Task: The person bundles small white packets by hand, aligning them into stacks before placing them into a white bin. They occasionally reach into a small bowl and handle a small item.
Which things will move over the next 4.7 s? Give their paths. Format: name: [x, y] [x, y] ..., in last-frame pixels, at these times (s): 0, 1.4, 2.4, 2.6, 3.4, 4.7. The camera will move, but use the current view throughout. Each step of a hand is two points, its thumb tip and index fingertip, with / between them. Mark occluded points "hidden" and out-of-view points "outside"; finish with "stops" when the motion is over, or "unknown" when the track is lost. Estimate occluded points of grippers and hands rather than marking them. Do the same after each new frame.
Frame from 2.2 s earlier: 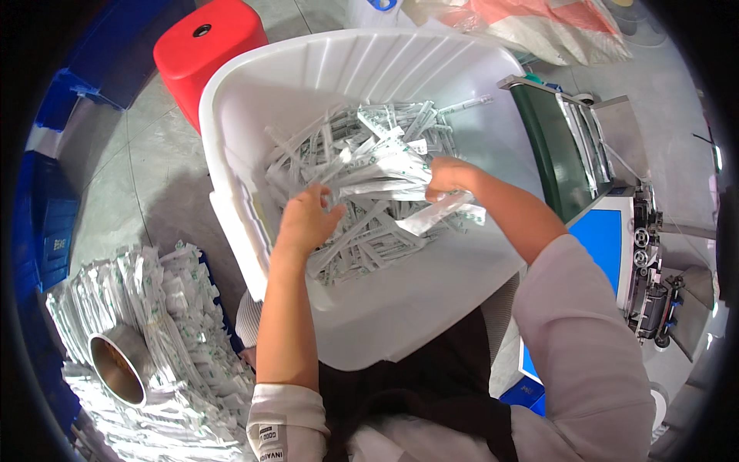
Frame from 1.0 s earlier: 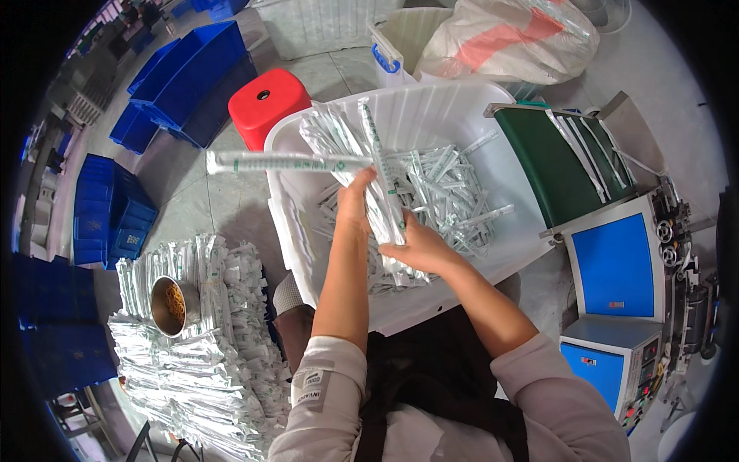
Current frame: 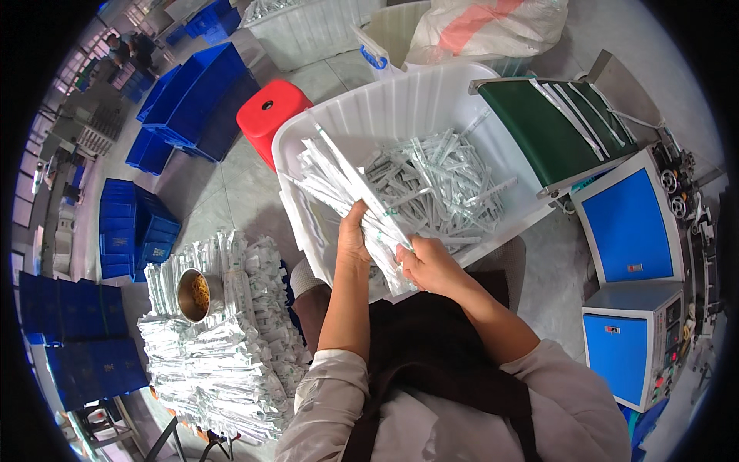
bundle of white packets: [364, 217] [392, 283] [375, 319] [327, 335] [279, 352] [331, 339]
left hand: [363, 201]/[374, 197] [381, 333]/[430, 297] [370, 310]/[410, 279] [335, 328]/[352, 287] [274, 351]/[276, 320] [325, 336]/[348, 291]
right hand: [396, 249]/[403, 259] [401, 229]/[358, 227] [324, 286]/[342, 288] [264, 300]/[284, 308] [206, 279]/[209, 276] [364, 221]/[370, 228]

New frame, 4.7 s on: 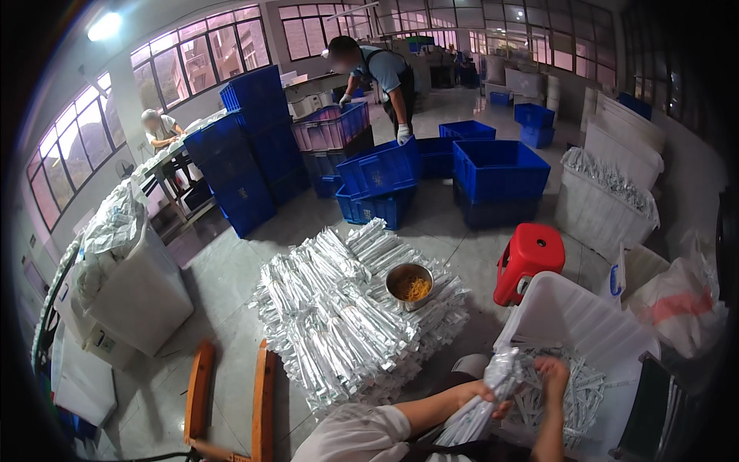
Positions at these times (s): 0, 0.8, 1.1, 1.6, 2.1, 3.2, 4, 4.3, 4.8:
bundle of white packets: [483, 404] [491, 406] [499, 413] [501, 404] [480, 337] hidden hidden hidden hidden
left hand: [488, 399]/[521, 393] [508, 404]/[519, 403] [520, 414]/[527, 412] [480, 430]/[497, 422] [477, 394]/[474, 354] [394, 233]/[387, 227] [533, 343]/[535, 328] [538, 358]/[536, 342] [543, 349]/[547, 334]
right hand: [545, 372]/[544, 378] [504, 383]/[508, 363] [514, 397]/[512, 385] [512, 402]/[507, 379] [490, 321]/[481, 297] [529, 405]/[534, 404] [529, 404]/[532, 407] [536, 410]/[543, 407] [509, 385]/[515, 383]

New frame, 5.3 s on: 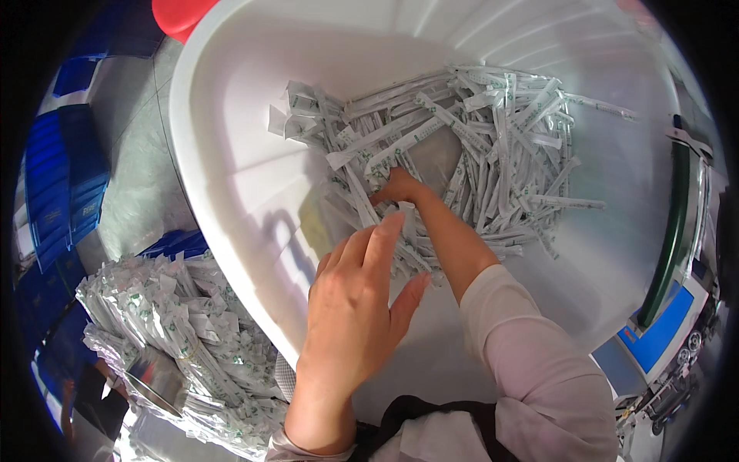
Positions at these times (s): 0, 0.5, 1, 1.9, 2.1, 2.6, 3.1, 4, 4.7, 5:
bundle of white packets: [379, 167] [419, 176] [472, 141] [427, 433] [434, 436] [429, 457] [414, 438] outside outside outside
left hand: [420, 278]/[401, 219] [415, 264]/[392, 212] [407, 254]/[381, 192] [422, 447]/[438, 405] [425, 448]/[440, 408] [410, 461]/[447, 433] [416, 441]/[433, 408] outside outside outside/[287, 461]
right hand: [370, 207]/[384, 174] [406, 217]/[408, 184] [427, 199]/[433, 164] [452, 440]/[451, 418] [457, 441]/[456, 425] outside/[400, 429] [463, 429]/[446, 398] outside [169, 344]/[172, 336] [170, 344]/[173, 338]

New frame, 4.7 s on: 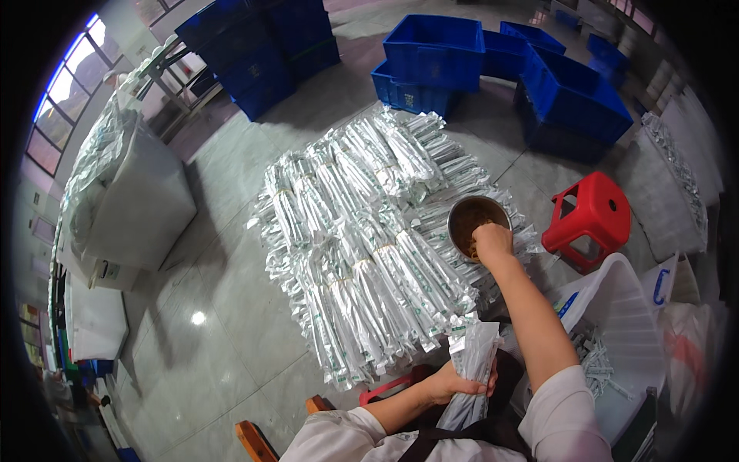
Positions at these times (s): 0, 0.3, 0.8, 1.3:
bundle of white packets: [471, 375] [461, 374] [483, 385] [513, 405]
left hand: [483, 392]/[495, 367] [474, 387]/[486, 361] [497, 383]/[496, 357] [521, 414]/[535, 373]
right hand: [482, 239]/[481, 240] [466, 235]/[465, 236] [504, 346]/[506, 339] [570, 325]/[568, 319]

